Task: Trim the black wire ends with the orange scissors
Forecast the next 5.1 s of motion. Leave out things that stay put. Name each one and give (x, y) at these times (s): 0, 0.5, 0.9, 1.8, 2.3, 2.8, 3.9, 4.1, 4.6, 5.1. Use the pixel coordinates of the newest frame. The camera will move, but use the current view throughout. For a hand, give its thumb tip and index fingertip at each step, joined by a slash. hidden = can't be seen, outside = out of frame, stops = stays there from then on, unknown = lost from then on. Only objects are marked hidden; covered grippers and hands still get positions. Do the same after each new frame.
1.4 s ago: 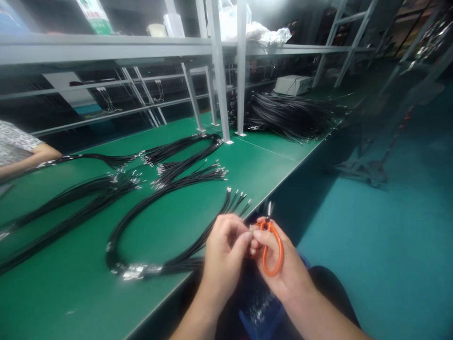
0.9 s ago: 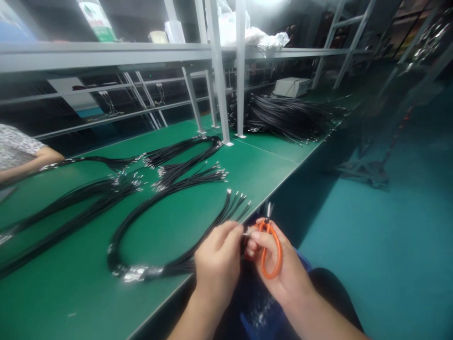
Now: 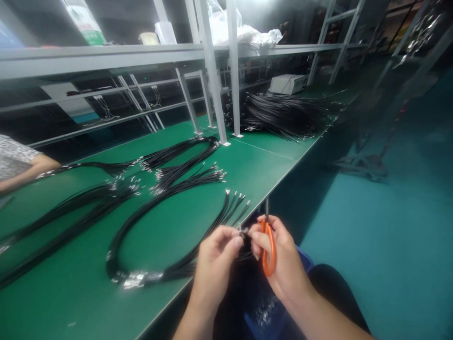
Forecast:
orange-handled scissors: (268, 242) (261, 249) (264, 250) (268, 277) (271, 278) (272, 277) (275, 284) (280, 261) (265, 260) (286, 265)
left hand: (244, 237)/(243, 242) (242, 241)/(244, 236) (236, 241)/(242, 232) (235, 238)/(237, 235) (242, 245)/(245, 246) (244, 244)/(247, 244) (244, 241)/(249, 243) (249, 243)/(251, 244) (249, 242)/(253, 246) (244, 242)/(247, 245)
right hand: (253, 230)/(262, 221) (252, 240)/(255, 227) (256, 243)/(257, 229) (247, 278)/(253, 258) (242, 264)/(249, 264) (241, 262)/(251, 265) (252, 275)/(257, 269) (260, 252)/(268, 240) (258, 250)/(262, 234) (266, 271)/(260, 262)

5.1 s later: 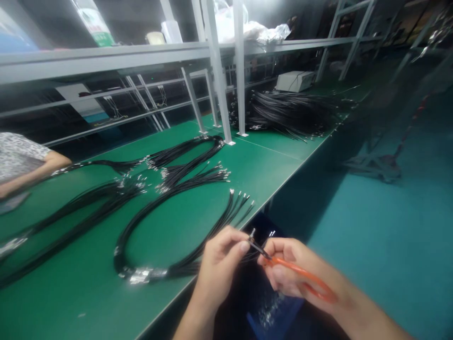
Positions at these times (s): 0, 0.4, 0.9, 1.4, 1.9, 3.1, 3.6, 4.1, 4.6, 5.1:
orange-handled scissors: (292, 269) (291, 276) (266, 253) (295, 252) (288, 248) (281, 249) (277, 256) stops
bunch of black wires with silver ends: (194, 268) (195, 268) (196, 268) (203, 266) (206, 267) (203, 269) stops
left hand: (248, 243)/(251, 247) (250, 243)/(253, 248) (245, 232)/(249, 232) (259, 235)/(260, 239) (268, 252)/(268, 261) (256, 250)/(256, 258) (257, 241)/(262, 249) (256, 242)/(254, 248) (252, 238)/(253, 240) (255, 242)/(256, 249)
right hand: (270, 274)/(265, 265) (266, 279)/(266, 268) (261, 244)/(261, 241) (275, 233)/(282, 226) (271, 234)/(281, 223) (263, 236)/(272, 228) (259, 243)/(268, 233) (260, 242)/(269, 233) (260, 240)/(268, 231) (260, 244)/(266, 235)

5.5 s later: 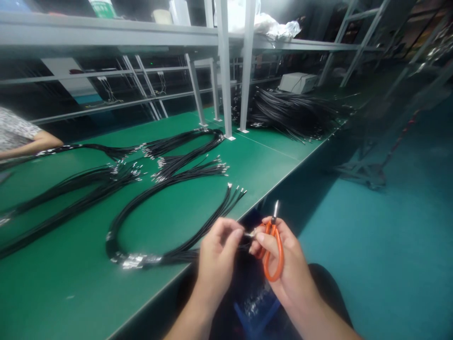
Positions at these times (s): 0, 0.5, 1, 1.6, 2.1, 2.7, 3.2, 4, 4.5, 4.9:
orange-handled scissors: (273, 246) (271, 243) (270, 241) (274, 242) (260, 246) (270, 243) (275, 248) (272, 279) (275, 279) (279, 277)
left hand: (239, 230)/(243, 230) (249, 242)/(251, 234) (249, 240)/(248, 246) (247, 239)/(245, 245) (249, 239)/(248, 243) (255, 240)/(250, 251) (249, 241)/(246, 248) (241, 236)/(241, 234) (247, 238)/(247, 239) (248, 238)/(246, 238)
right hand: (258, 230)/(265, 223) (257, 227)/(265, 220) (253, 226)/(264, 217) (255, 226)/(266, 219) (254, 239)/(255, 228) (255, 227)/(268, 217) (260, 235)/(268, 224) (248, 284)/(251, 269) (244, 263)/(250, 258) (250, 265)/(254, 263)

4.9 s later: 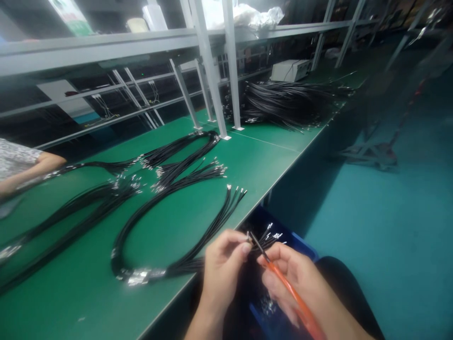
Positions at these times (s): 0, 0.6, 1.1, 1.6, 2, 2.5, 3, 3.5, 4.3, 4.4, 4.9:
orange-handled scissors: (286, 284) (283, 287) (301, 275) (260, 258) (286, 238) (297, 242) (294, 245) (276, 251) (279, 245) stops
bunch of black wires with silver ends: (195, 266) (197, 265) (199, 265) (219, 260) (193, 267) (211, 265) (204, 268) (198, 272) stops
left hand: (250, 244)/(249, 244) (251, 245)/(252, 249) (259, 244)/(263, 246) (211, 227)/(214, 230) (253, 224)/(256, 219) (271, 242)/(274, 249) (268, 248)/(275, 250) (259, 244)/(257, 241) (245, 235)/(248, 235) (243, 236)/(248, 230) (255, 241)/(256, 244)
right hand: (254, 274)/(259, 270) (255, 277)/(260, 271) (270, 261)/(277, 248) (257, 249)/(256, 248) (267, 225)/(273, 219) (277, 227)/(288, 216) (273, 233)/(279, 223) (257, 240)/(268, 227) (263, 233)/(267, 224) (262, 232)/(267, 223) (260, 230)/(264, 223)

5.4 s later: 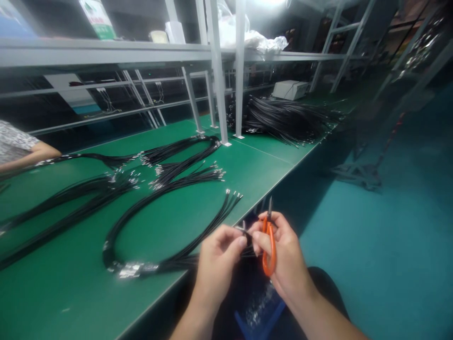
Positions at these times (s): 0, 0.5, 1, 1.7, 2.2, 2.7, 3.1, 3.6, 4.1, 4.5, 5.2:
orange-handled scissors: (269, 242) (259, 246) (261, 247) (261, 249) (269, 277) (271, 277) (276, 280) (273, 275) (270, 248) (273, 251) (285, 258)
bunch of black wires with silver ends: (190, 263) (191, 261) (181, 263) (187, 262) (190, 260) (194, 258) (193, 259) (194, 259) (198, 257) (196, 258) (192, 258)
left hand: (248, 238)/(245, 245) (247, 238)/(248, 243) (235, 235)/(243, 227) (241, 236)/(241, 243) (240, 238)/(242, 238) (245, 238)/(247, 241) (242, 237)/(243, 237) (244, 240)/(248, 242) (250, 242)/(252, 246) (248, 238)/(247, 245) (246, 240)/(247, 246)
right hand: (252, 228)/(262, 219) (252, 237)/(254, 225) (257, 240)/(254, 228) (257, 245)/(257, 232) (240, 264)/(245, 260) (240, 260)/(248, 259) (247, 272)/(253, 267) (247, 260)/(254, 262) (252, 237)/(263, 225) (252, 240)/(261, 228) (262, 265)/(257, 258)

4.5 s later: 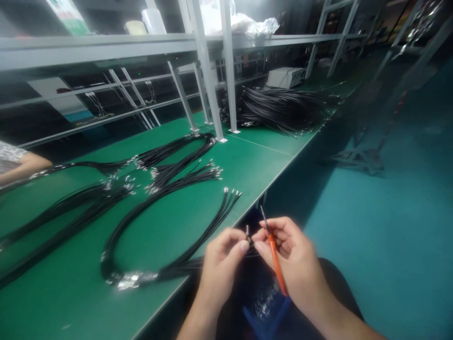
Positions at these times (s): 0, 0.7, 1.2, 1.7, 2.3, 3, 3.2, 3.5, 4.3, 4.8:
orange-handled scissors: (275, 254) (289, 262) (295, 276) (259, 259) (271, 244) (291, 245) (288, 243) (289, 243) (282, 251) (277, 246)
bunch of black wires with silver ends: (193, 268) (188, 269) (193, 266) (215, 260) (217, 257) (200, 266) (201, 265) (201, 266) (192, 270) (193, 270)
left hand: (248, 240)/(248, 248) (246, 244)/(247, 251) (257, 248)/(258, 253) (209, 230)/(209, 233) (227, 218)/(228, 216) (259, 237)/(261, 239) (261, 242)/(262, 248) (262, 244)/(264, 249) (256, 238)/(258, 246) (245, 232)/(245, 240)
right hand: (252, 243)/(261, 229) (264, 272)/(259, 262) (264, 277)/(264, 260) (253, 248)/(253, 245) (253, 228)/(257, 218) (270, 230)/(276, 220) (267, 230)/(276, 218) (268, 228)/(277, 219) (258, 238)/(265, 229) (257, 233)/(262, 226)

